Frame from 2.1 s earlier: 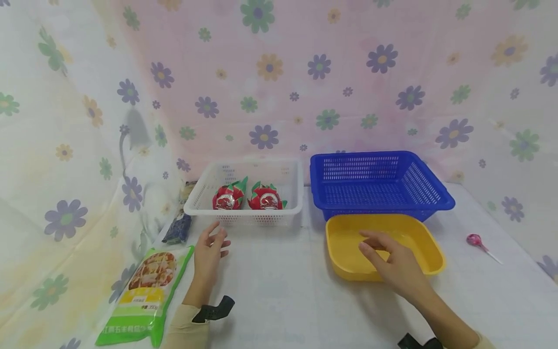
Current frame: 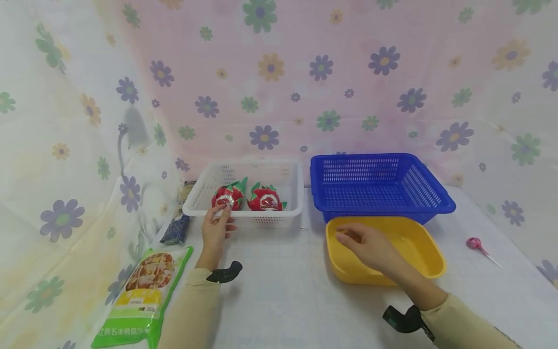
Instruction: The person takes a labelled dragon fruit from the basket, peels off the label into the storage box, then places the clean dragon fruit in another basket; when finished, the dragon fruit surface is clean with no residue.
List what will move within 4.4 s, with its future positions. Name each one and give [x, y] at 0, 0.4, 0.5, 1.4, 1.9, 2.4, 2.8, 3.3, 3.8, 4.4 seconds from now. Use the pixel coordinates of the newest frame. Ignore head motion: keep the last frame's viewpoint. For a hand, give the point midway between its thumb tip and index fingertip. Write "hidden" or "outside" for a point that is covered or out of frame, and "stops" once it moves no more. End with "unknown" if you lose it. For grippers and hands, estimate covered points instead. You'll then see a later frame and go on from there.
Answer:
red dragon fruit: [265, 200] [265, 200] [265, 200] [265, 200] [263, 199] [263, 199] [263, 199] [264, 196] [270, 187] [300, 213]
round red and white sticker label: [269, 203] [269, 203] [269, 203] [269, 203] [266, 201] [266, 201] [266, 201] [268, 197] [276, 187] [309, 214]
right hand: [342, 233] [321, 219] [317, 218] [275, 191] [266, 196] [264, 198] [265, 199] [265, 193] [273, 182] [302, 208]

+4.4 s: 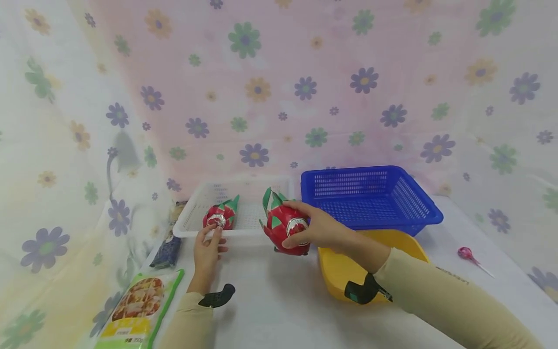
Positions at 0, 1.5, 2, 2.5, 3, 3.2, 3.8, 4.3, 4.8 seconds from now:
red dragon fruit: [288, 228] [292, 293] [291, 299] [287, 294] [279, 289] [279, 288] [277, 286] [277, 283] [275, 279]
round red and white sticker label: [296, 229] [304, 302] [302, 306] [297, 298] [289, 289] [288, 287] [288, 283] [287, 278] [286, 273]
right hand: [290, 223] [290, 295] [289, 299] [285, 294] [278, 287] [278, 287] [277, 285] [278, 281] [276, 275]

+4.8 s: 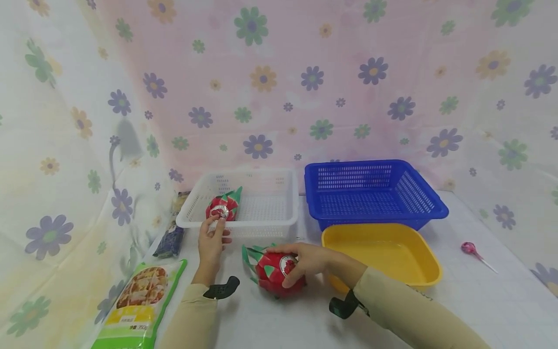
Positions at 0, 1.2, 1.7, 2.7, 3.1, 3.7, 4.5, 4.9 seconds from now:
left hand: [225, 218] [274, 251] [285, 260] [290, 264] stops
right hand: [279, 268] [280, 263] [285, 255] [287, 258] [289, 259] [290, 260] [294, 262] [298, 260]

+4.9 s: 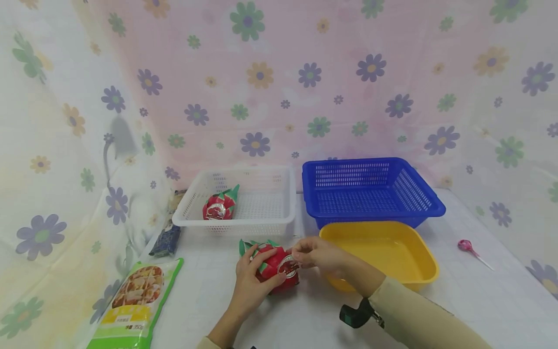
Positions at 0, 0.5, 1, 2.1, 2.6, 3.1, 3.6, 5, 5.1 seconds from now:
red dragon fruit: [274, 268] [274, 268] [274, 268] [273, 268] [273, 268] [273, 268] [273, 267] [287, 283] [286, 284]
round red and white sticker label: [289, 266] [290, 267] [304, 248] [340, 252] stops
left hand: [286, 263] [286, 265] [285, 266] [284, 265] [284, 265] [284, 265] [285, 266] [297, 284] [298, 286]
right hand: [295, 259] [299, 260] [314, 240] [349, 246] [350, 249] [352, 250] [352, 253] stops

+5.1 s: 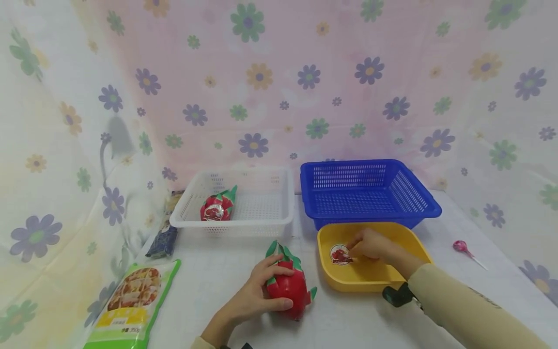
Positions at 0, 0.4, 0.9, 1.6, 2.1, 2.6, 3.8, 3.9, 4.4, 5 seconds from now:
red dragon fruit: [286, 285] [286, 285] [288, 285] [289, 285] [290, 285] [292, 285] stops
left hand: [298, 287] [292, 279] [290, 279] [292, 279] [293, 277] [295, 277] [294, 273] [294, 273] [300, 271] [295, 275]
right hand: [353, 255] [363, 250] [395, 223] [404, 209] stops

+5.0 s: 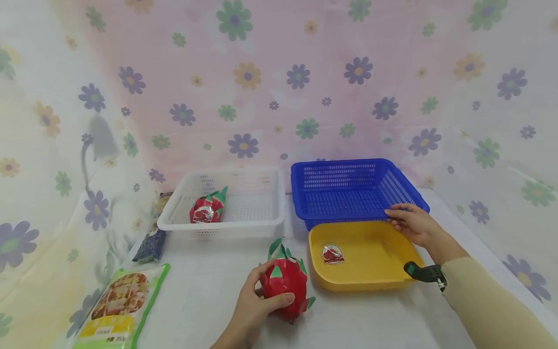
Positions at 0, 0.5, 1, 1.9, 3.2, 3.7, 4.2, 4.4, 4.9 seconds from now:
red dragon fruit: [285, 285] [295, 283] [296, 259] [311, 202] [354, 164] [357, 167] [364, 173] [367, 174] [367, 180]
left hand: [286, 276] [296, 273] [298, 251] [315, 192] [361, 153] [366, 157] [372, 163] [375, 165] [378, 173]

